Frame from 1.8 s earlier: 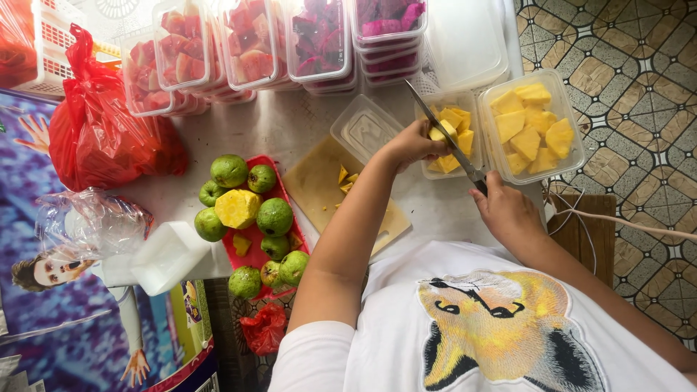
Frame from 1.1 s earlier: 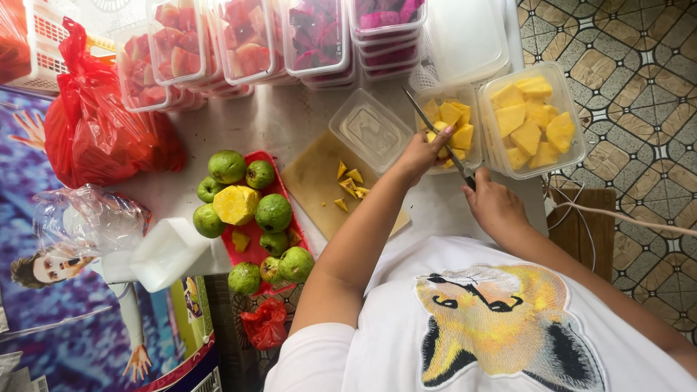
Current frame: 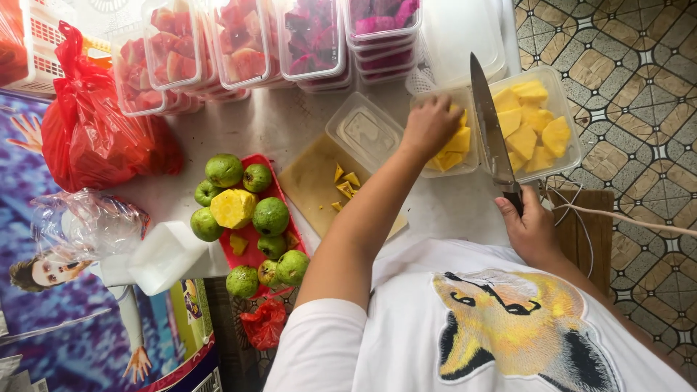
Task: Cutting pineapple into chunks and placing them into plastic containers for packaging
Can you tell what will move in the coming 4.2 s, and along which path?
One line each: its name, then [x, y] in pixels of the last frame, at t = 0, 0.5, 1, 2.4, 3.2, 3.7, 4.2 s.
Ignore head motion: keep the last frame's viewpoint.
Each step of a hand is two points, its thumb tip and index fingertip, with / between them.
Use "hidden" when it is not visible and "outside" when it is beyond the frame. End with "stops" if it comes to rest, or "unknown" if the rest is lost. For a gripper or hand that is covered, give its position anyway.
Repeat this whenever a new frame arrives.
black-handled kitchen knife: [494, 136] [497, 130] [500, 132] [391, 191] [370, 214] [350, 209] [346, 194]
bunch of pineapple trimmings: [345, 185] [345, 185] [345, 185] [350, 181] [349, 176] [345, 188] [362, 187]
left hand: [457, 122]/[457, 114] [455, 146]/[452, 142] [439, 100]/[440, 100] [353, 183]/[330, 169] [351, 181]/[336, 174] [320, 184]/[319, 178] [340, 184]/[343, 177]
right hand: [501, 198]/[510, 194] [506, 190]/[513, 196] [510, 187]/[516, 200] [413, 224]/[413, 203] [385, 235]/[381, 218] [377, 243]/[372, 223] [377, 226]/[370, 210]

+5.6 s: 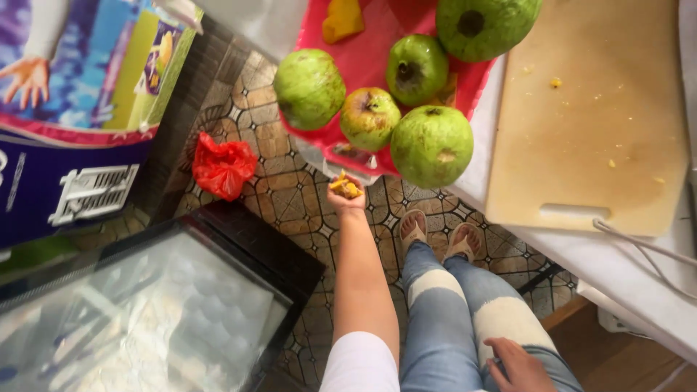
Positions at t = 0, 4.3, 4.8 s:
left hand: [333, 181]/[336, 178] [302, 160]/[250, 142] outside
right hand: [487, 359]/[485, 344] outside unknown

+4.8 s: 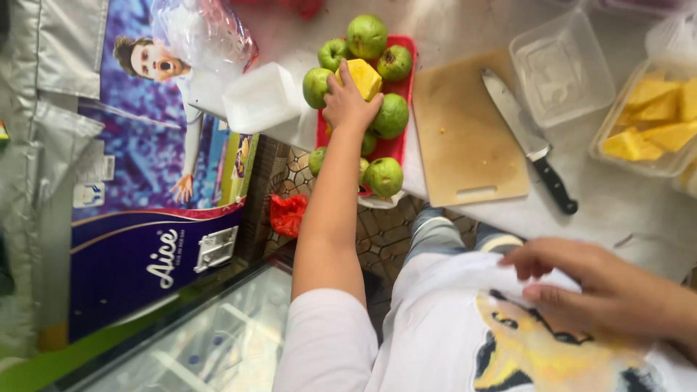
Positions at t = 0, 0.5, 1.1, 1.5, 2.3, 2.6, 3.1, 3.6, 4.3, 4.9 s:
black-handled kitchen knife: [529, 139] [529, 139] [529, 139] [529, 139] [529, 139] [529, 139] [529, 139] [529, 139] [518, 134] [503, 159]
peeled pineapple piece: [360, 79] [360, 79] [347, 88] [336, 90] [338, 91] [335, 94] [354, 92] [464, 133] [477, 136] [465, 130]
green guava: [318, 87] [323, 87] [320, 100] [313, 109] [317, 112] [315, 114] [326, 106] [341, 96] stops
left hand: [381, 94]/[342, 62] [330, 113]/[312, 70] [333, 118]/[311, 82] [326, 127]/[304, 91] [326, 130]/[308, 96] [324, 132]/[306, 99] [333, 128]/[319, 87] [345, 118]/[329, 70] [457, 169]/[491, 116] [454, 136]/[434, 120]
right hand: [527, 290]/[503, 271] [361, 118]/[349, 70] [357, 101]/[327, 88] [351, 106]/[328, 99] [337, 114]/[326, 82] [335, 117]/[323, 88] [354, 127]/[347, 95] [451, 155]/[466, 122] [531, 186]/[542, 164] [531, 198]/[538, 189]

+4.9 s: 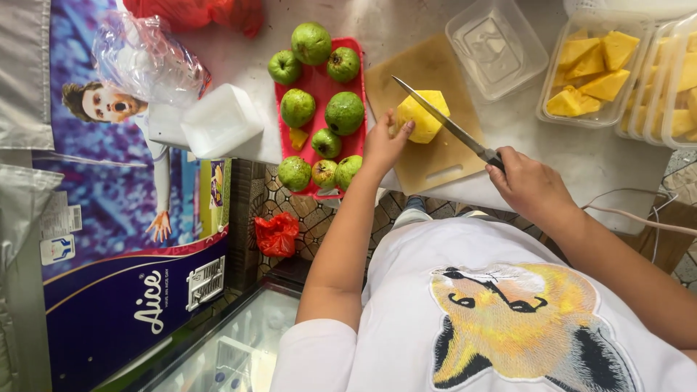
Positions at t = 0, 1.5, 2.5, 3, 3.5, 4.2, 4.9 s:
black-handled kitchen knife: [462, 135] [449, 132] [447, 145] [467, 159] [477, 159] [477, 153] [394, 125]
peeled pineapple piece: [423, 115] [421, 117] [428, 115] [438, 116] [418, 122] stops
peeled pineapple half: hidden hidden hidden hidden [439, 90] [306, 88] [316, 88]
left hand: [413, 123]/[392, 111] [413, 125]/[390, 83] [431, 143]/[410, 90] [444, 134]/[451, 103] [429, 98]/[441, 64] [299, 82]/[292, 91] [238, 41]/[204, 16]
right hand: [494, 167]/[499, 158] [479, 151]/[480, 150] [471, 169]/[476, 166] [492, 188]/[501, 185] [499, 184]/[514, 182] [495, 181]/[514, 186] [436, 138]/[445, 142]

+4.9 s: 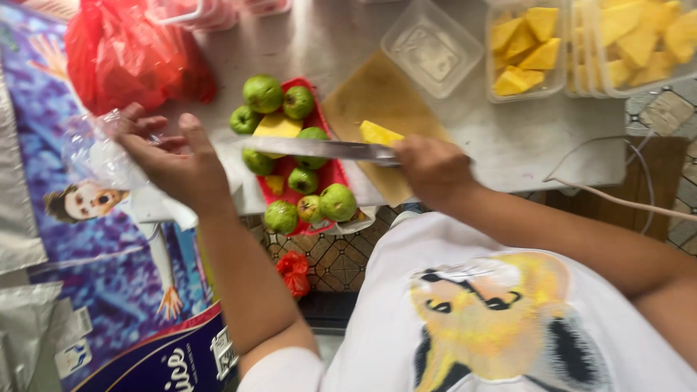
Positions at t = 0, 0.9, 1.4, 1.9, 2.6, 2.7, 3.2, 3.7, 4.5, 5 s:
black-handled kitchen knife: [354, 151] [292, 140] [418, 94] [423, 135] [421, 141] [417, 139] [420, 149] [425, 154] [451, 164] [481, 163]
peeled pineapple piece: [380, 134] [388, 139] [392, 142] [385, 134] [383, 130] [382, 131] [387, 127] [391, 128] [383, 150] [383, 150]
long pineapple wedge: hidden hidden hidden hidden hidden hidden hidden hidden [376, 117] [363, 101]
left hand: [183, 123]/[145, 112] [396, 113]/[387, 100] [386, 159]/[389, 127] [408, 149]/[371, 132] [393, 152]/[367, 138] [393, 152]/[366, 138] [403, 135]/[366, 105] [398, 135]/[382, 105] [373, 112]/[358, 106] [350, 97]/[345, 110]
right hand: [396, 152]/[405, 153] [329, 135]/[321, 125] [452, 132]/[462, 118] [465, 162]/[471, 148] [468, 154]/[464, 154] [461, 153]/[457, 151] [455, 160]/[447, 155] [449, 160]/[446, 157] [495, 188]/[499, 181] [510, 193]/[529, 190]

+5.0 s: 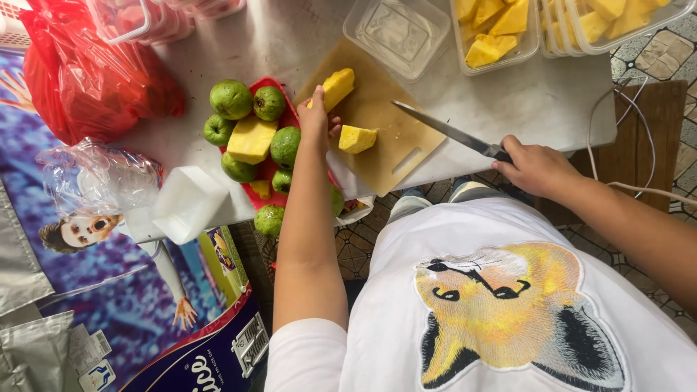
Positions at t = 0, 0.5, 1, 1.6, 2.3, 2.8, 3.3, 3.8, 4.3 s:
black-handled kitchen knife: [463, 137] [443, 126] [430, 148] [430, 146] [415, 146] [414, 115] [478, 112] [538, 86] [527, 61]
peeled pineapple piece: [357, 138] [357, 138] [357, 143] [364, 159] [365, 160] [356, 162] [384, 100] [469, 18] [480, 19]
long pineapple wedge: [333, 88] [326, 100] stops
left hand: [317, 86]/[316, 100] [352, 108]/[324, 112] [349, 125]/[366, 137] [376, 153]/[370, 155] [379, 163]/[367, 157] [337, 162]/[367, 146] [392, 116]/[410, 88] [466, 47]/[452, 32] [479, 46]/[455, 15]
right hand: [495, 165]/[515, 159] [475, 160]/[482, 149] [471, 166]/[470, 155] [468, 163]/[478, 149] [451, 156]/[454, 149] [451, 144]/[458, 134] [507, 156]/[520, 135] [567, 131]/[586, 110] [559, 112]/[580, 108]

